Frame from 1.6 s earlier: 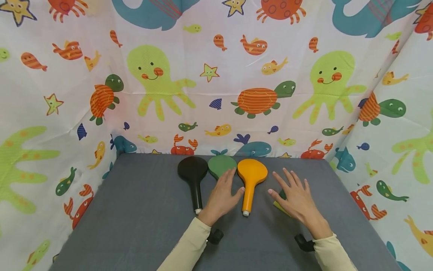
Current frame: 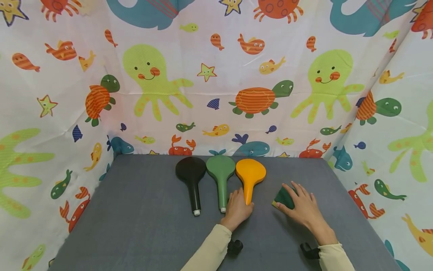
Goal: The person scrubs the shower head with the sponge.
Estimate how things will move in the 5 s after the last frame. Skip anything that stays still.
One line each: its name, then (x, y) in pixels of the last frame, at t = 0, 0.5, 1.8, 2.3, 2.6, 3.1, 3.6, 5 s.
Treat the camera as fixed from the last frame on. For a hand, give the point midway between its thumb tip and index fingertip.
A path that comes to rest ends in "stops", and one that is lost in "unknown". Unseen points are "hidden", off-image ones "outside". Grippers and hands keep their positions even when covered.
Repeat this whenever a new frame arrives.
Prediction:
orange shower head: (250, 178) (250, 179) (251, 178) (256, 181) (259, 179) (260, 172) (259, 174) (225, 166)
green and yellow sponge: (283, 198) (283, 198) (287, 200) (284, 199) (284, 199) (285, 201) (285, 201) (268, 174)
left hand: (249, 194) (248, 194) (253, 192) (256, 193) (259, 194) (257, 188) (253, 191) (217, 189)
right hand: (280, 193) (281, 193) (283, 199) (282, 200) (281, 199) (281, 199) (281, 194) (261, 174)

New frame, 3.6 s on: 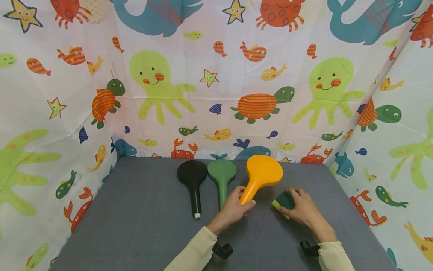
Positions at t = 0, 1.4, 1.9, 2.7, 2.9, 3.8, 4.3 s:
orange shower head: (260, 177) (226, 169) stops
green and yellow sponge: (284, 202) (265, 178) (247, 178) (238, 179) (243, 176) (235, 181) (249, 173)
left hand: (253, 195) (217, 192) (216, 191) (216, 194) stops
right hand: (281, 198) (262, 177) (244, 179) (235, 180) (239, 177) (232, 186) (246, 177)

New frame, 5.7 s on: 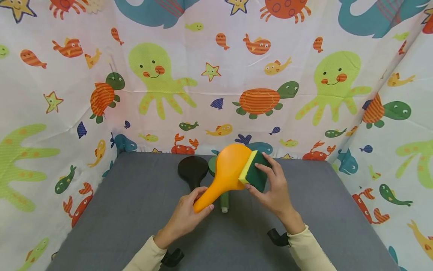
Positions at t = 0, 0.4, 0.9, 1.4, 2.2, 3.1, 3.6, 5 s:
orange shower head: (227, 174) (227, 176) (225, 176) (227, 184) (228, 186) (232, 189) (225, 191) (223, 195)
green and yellow sponge: (255, 172) (256, 171) (246, 176) (254, 170) (248, 174) (253, 168) (241, 173) (233, 172)
left hand: (213, 197) (214, 199) (214, 199) (213, 205) (218, 205) stops
right hand: (253, 174) (253, 174) (242, 182) (250, 175) (244, 179) (249, 172) (237, 179) (229, 179)

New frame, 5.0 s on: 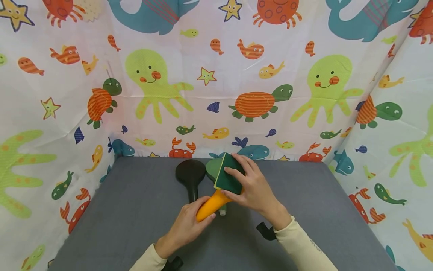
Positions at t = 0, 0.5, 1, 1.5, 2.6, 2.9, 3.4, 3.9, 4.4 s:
orange shower head: (220, 197) (223, 191) (224, 188) (223, 180) (218, 166) (220, 164) stops
green and yellow sponge: (229, 174) (234, 171) (244, 166) (248, 165) (245, 170) (246, 169) (245, 168) (236, 175) (242, 167)
left hand: (216, 206) (214, 206) (211, 207) (211, 202) (209, 191) (210, 189) (211, 190) (210, 187) (211, 186)
right hand: (225, 180) (229, 177) (240, 170) (245, 168) (243, 175) (244, 173) (242, 172) (234, 179) (239, 171)

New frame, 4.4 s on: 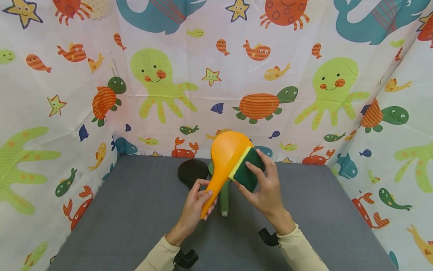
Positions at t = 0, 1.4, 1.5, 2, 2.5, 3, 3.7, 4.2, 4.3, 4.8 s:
orange shower head: (225, 163) (224, 161) (224, 160) (224, 157) (221, 158) (218, 157) (219, 156) (219, 155) (220, 156) (223, 157)
green and yellow sponge: (246, 169) (231, 186) (233, 182) (232, 181) (225, 191) (225, 191) (227, 190) (227, 192) (228, 191) (232, 188)
right hand: (243, 173) (227, 190) (229, 188) (228, 187) (221, 198) (220, 199) (223, 199) (222, 200) (223, 199) (227, 196)

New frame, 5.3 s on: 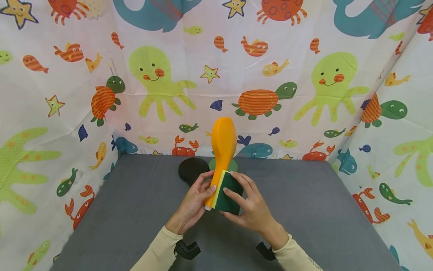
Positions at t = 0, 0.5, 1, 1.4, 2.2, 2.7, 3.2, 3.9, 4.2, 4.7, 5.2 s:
green and yellow sponge: (228, 192) (231, 187) (236, 181) (233, 187) (228, 194) (230, 188) (228, 192) (226, 196) (229, 191) (229, 190) (225, 197)
right hand: (224, 200) (227, 194) (231, 188) (229, 195) (224, 202) (226, 196) (225, 200) (222, 204) (224, 200) (224, 198) (221, 204)

